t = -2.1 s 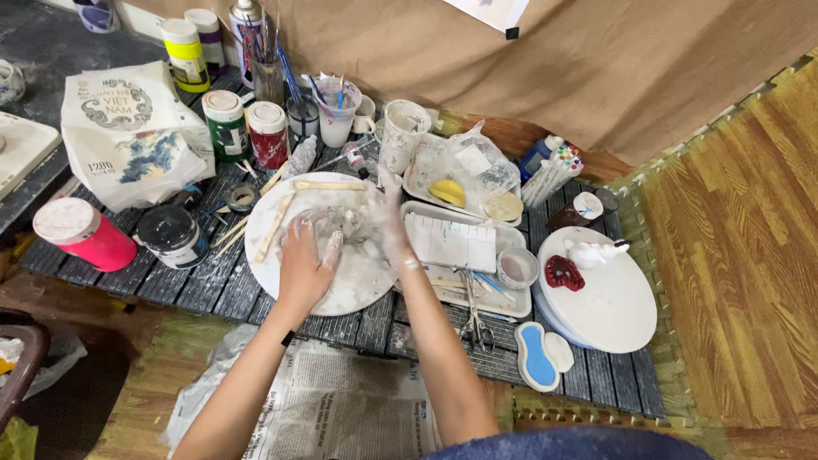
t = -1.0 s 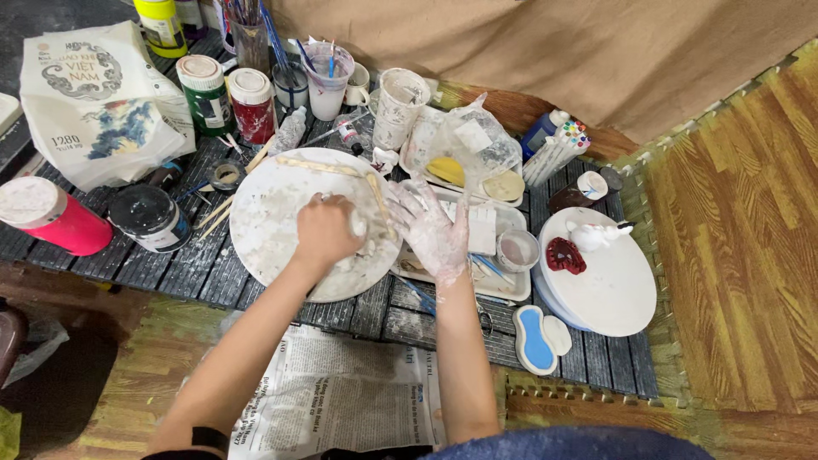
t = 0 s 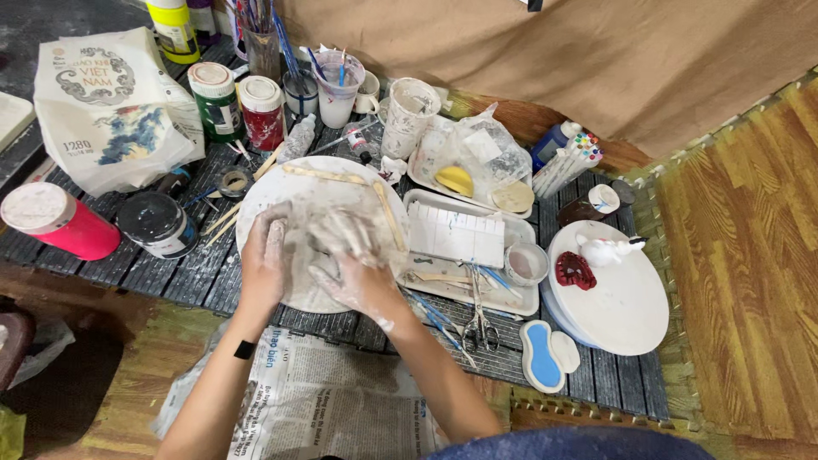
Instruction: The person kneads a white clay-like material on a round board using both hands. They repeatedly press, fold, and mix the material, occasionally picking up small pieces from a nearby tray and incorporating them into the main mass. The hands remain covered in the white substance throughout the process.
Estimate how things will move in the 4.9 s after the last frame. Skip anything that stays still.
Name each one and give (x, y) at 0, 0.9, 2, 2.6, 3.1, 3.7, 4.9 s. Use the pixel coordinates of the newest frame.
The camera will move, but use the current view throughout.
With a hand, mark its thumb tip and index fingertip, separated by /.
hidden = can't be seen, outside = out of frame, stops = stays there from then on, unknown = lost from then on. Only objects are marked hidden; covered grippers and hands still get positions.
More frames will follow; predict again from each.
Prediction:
left hand: (278, 224)/(289, 215) (320, 259)/(284, 222) (302, 264)/(272, 222) (309, 268)/(279, 228) (309, 268)/(280, 228) (324, 277)/(286, 234) (320, 270)/(305, 226)
right hand: (310, 273)/(313, 221) (314, 277)/(324, 210) (323, 253)/(337, 222) (318, 272)/(321, 215) (316, 252)/(324, 218) (318, 251)/(330, 213) (328, 271)/(354, 228)

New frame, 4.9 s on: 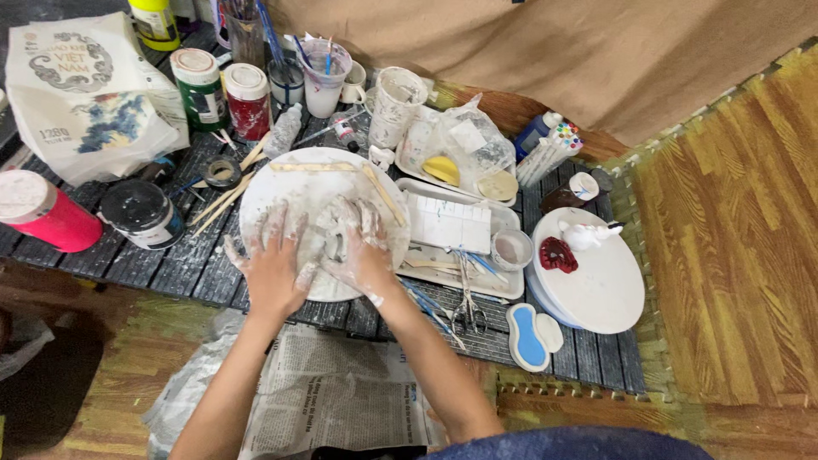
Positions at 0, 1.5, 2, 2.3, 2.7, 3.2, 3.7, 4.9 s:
white clay lump: (343, 233) (369, 236) (374, 242) (369, 239) (352, 248) (347, 252) (371, 249) (359, 240)
left hand: (317, 260)/(301, 216) (321, 268)/(292, 215) (318, 268)/(287, 216) (317, 266)/(286, 215) (320, 268)/(288, 216) (319, 275)/(289, 221) (333, 275)/(301, 228) (339, 266)/(310, 226)
right hand: (324, 260)/(349, 218) (411, 232)/(392, 210) (357, 230)/(391, 192) (336, 258)/(363, 224) (325, 245)/(333, 232) (315, 266)/(331, 237) (412, 211)/(423, 190) (335, 247)/(369, 207)

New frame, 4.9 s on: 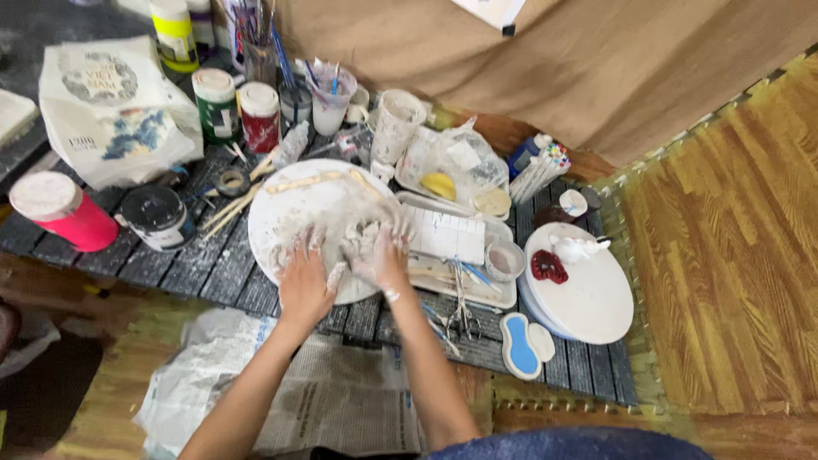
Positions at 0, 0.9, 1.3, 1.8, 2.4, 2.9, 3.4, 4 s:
white clay lump: (364, 245) (380, 251) (381, 253) (379, 256) (365, 262) (371, 256) stops
left hand: (345, 268)/(319, 230) (372, 279)/(376, 226) (377, 275)/(369, 232) (382, 273)/(370, 234) (367, 290)/(343, 221) (327, 241)/(317, 206) (334, 254)/(316, 215) (330, 251)/(310, 215)
right hand: (342, 251)/(374, 214) (387, 258)/(394, 232) (387, 256)/(395, 233) (392, 265)/(398, 248) (386, 274)/(391, 253) (394, 260)/(405, 245) (398, 266)/(401, 246) (398, 277)/(400, 268)

